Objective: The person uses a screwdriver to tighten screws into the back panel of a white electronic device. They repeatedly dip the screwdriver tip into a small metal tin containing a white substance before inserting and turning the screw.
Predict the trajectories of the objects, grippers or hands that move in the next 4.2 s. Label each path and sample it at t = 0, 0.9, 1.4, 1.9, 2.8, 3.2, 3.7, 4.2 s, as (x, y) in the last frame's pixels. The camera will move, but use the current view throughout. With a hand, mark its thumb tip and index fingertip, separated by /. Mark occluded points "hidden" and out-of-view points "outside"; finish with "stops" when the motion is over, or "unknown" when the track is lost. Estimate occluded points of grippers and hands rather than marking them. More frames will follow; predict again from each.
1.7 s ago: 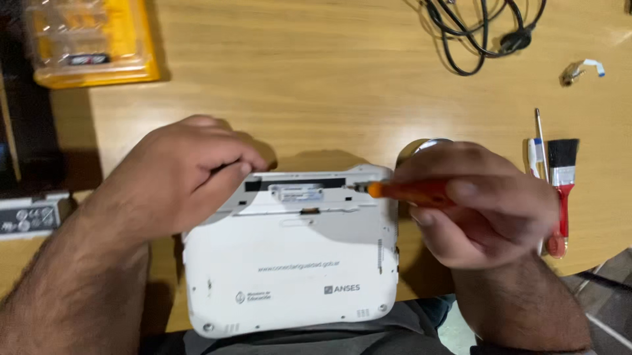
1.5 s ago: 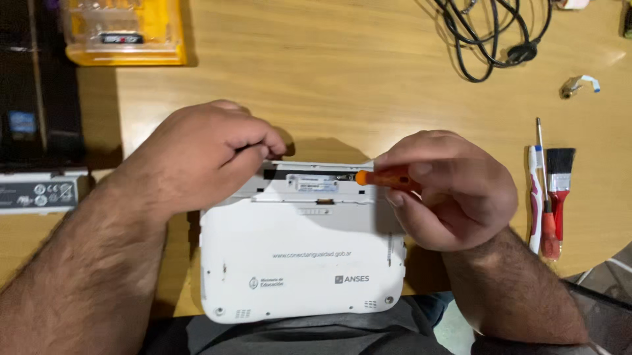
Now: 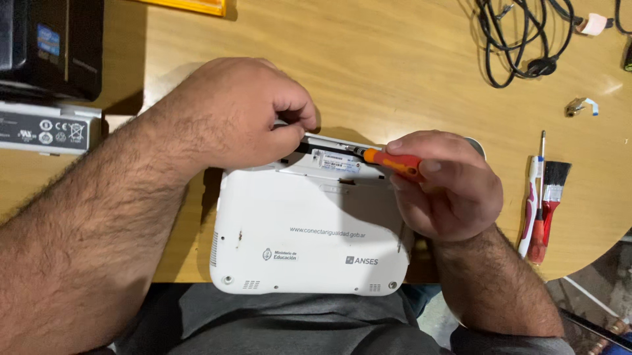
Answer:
red and orange screwdriver: (393, 162) (381, 157) (378, 157) (374, 153) (365, 157) (370, 152) (366, 150) (372, 148)
left hand: (297, 129)/(310, 132) (298, 127)/(306, 134) (296, 129)/(307, 135) (291, 127)/(303, 138) (288, 131)/(298, 143) (287, 130)/(298, 142) (286, 131)/(296, 141) (285, 133)/(295, 146)
right hand: (399, 171)/(429, 168) (384, 171)/(408, 165) (381, 171)/(405, 161) (380, 168)/(399, 152) (353, 182)/(388, 174) (360, 170)/(401, 166) (361, 156)/(386, 155) (358, 154)/(401, 155)

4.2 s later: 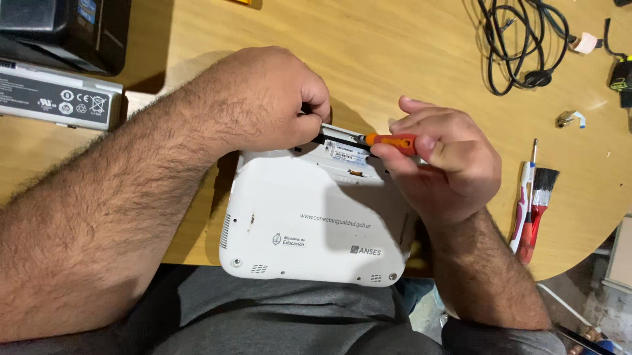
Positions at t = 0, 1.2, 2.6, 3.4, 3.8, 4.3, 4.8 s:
red and orange screwdriver: (391, 142) (397, 144) (391, 131) (497, 139) (582, 147) (537, 139) (526, 144)
white netbook: (320, 205) (324, 207) (337, 202) (341, 206) (329, 203) (325, 209) (328, 210)
right hand: (375, 148)/(421, 148) (391, 153)/(420, 142) (380, 128)/(389, 137) (511, 136)/(543, 134) (612, 134)/outside (523, 133)/(544, 127) (524, 135)/(542, 128)

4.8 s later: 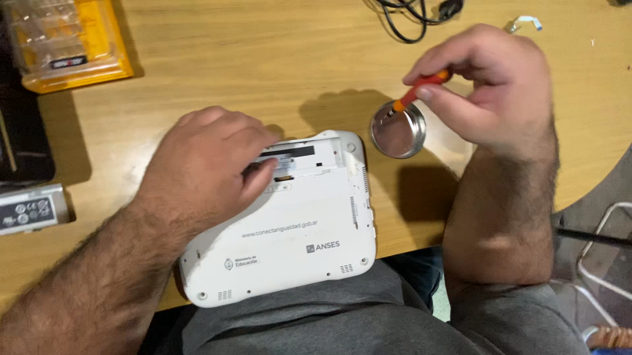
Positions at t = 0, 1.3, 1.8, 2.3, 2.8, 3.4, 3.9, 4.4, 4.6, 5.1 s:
red and orange screwdriver: (417, 92) (341, 164) (336, 173) (330, 181) (319, 185) (322, 182) (312, 153) (300, 153) (300, 154) (292, 158)
left hand: (272, 166)/(278, 138) (296, 185)/(295, 193) (297, 190)/(298, 190) (297, 190)/(296, 190) (293, 188)/(289, 193) (295, 202)/(294, 184) (214, 126)/(238, 121) (222, 131)/(243, 129) stops
right hand: (411, 85)/(422, 71) (365, 169)/(377, 150) (358, 182)/(368, 164) (350, 191)/(358, 177) (333, 203)/(337, 181) (333, 193)/(346, 177) (322, 160)/(326, 141) (310, 162)/(314, 141) (311, 160)/(313, 141) (313, 164)/(306, 146)

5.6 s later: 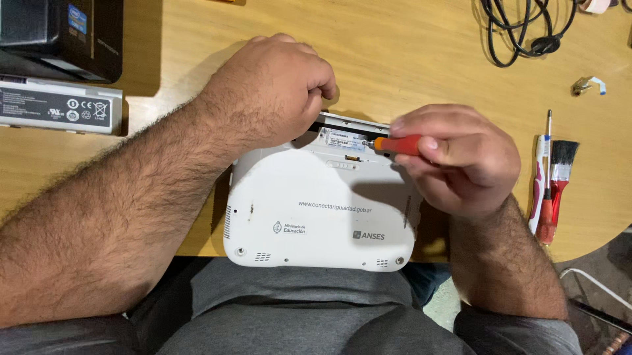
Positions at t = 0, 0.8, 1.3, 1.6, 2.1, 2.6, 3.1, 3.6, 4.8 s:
red and orange screwdriver: (397, 145) (405, 136) (398, 140) (396, 142) (401, 135) (394, 139) (402, 133) (397, 132) (399, 137)
right hand: (400, 156)/(423, 148) (393, 137)/(447, 147) (407, 144)/(418, 138) (407, 152)/(414, 142) (386, 146)/(435, 140) (394, 141)/(413, 136) (409, 137)/(428, 122) (426, 132)/(418, 113) (402, 146)/(430, 139)

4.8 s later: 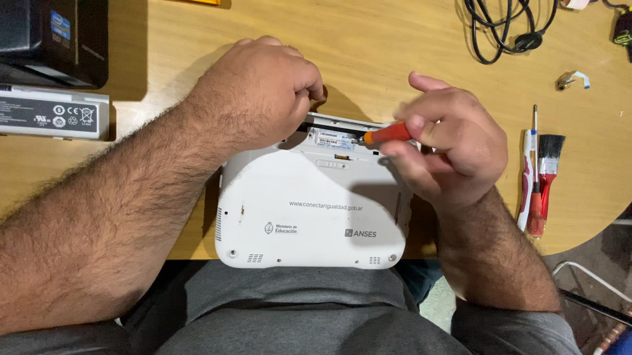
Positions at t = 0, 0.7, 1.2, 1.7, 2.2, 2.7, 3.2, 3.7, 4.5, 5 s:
red and orange screwdriver: (387, 134) (383, 138) (386, 138) (385, 132) (381, 137) (385, 137) (380, 141) (386, 137) (399, 128) (372, 123)
left hand: (301, 94)/(317, 100) (299, 93)/(317, 102) (301, 94)/(318, 101) (298, 92)/(317, 102) (299, 94)/(318, 99) (299, 95)/(316, 101) (297, 96)/(317, 101) (297, 93)/(318, 102) (307, 117)/(317, 123) (306, 120)/(311, 123)
right hand: (390, 143)/(417, 135) (388, 145)/(409, 147) (378, 146)/(416, 146) (381, 141)/(412, 133) (374, 146)/(403, 134) (367, 141)/(417, 145) (364, 140)/(398, 138) (371, 148)/(405, 141) (400, 139)/(433, 118) (369, 136)/(398, 121)

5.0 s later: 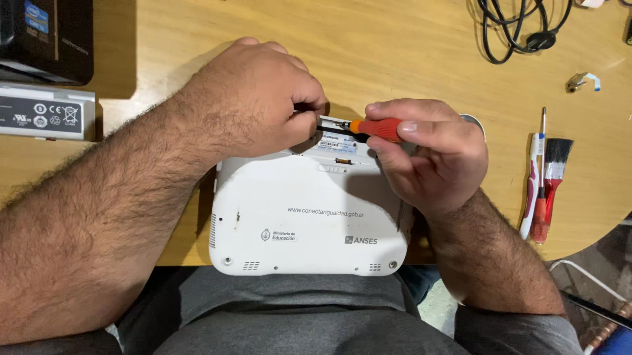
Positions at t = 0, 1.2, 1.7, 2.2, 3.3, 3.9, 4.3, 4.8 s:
red and orange screwdriver: (375, 128) (370, 125) (363, 157) (374, 173) (375, 180) stops
white netbook: (312, 197) (312, 197) (309, 221) (312, 224) (313, 230) stops
left hand: (305, 121)/(311, 124) (323, 139)/(311, 128) (310, 168)/(310, 159) (312, 151)/(332, 153) (314, 155)/(335, 161) (313, 161)/(334, 165) stops
right hand: (372, 141)/(404, 129) (352, 135)/(394, 124) (356, 176)/(391, 159) (369, 183)/(399, 180) (401, 187)/(402, 186) (377, 185)/(403, 195) (397, 197)/(404, 199) (392, 201)/(408, 200)

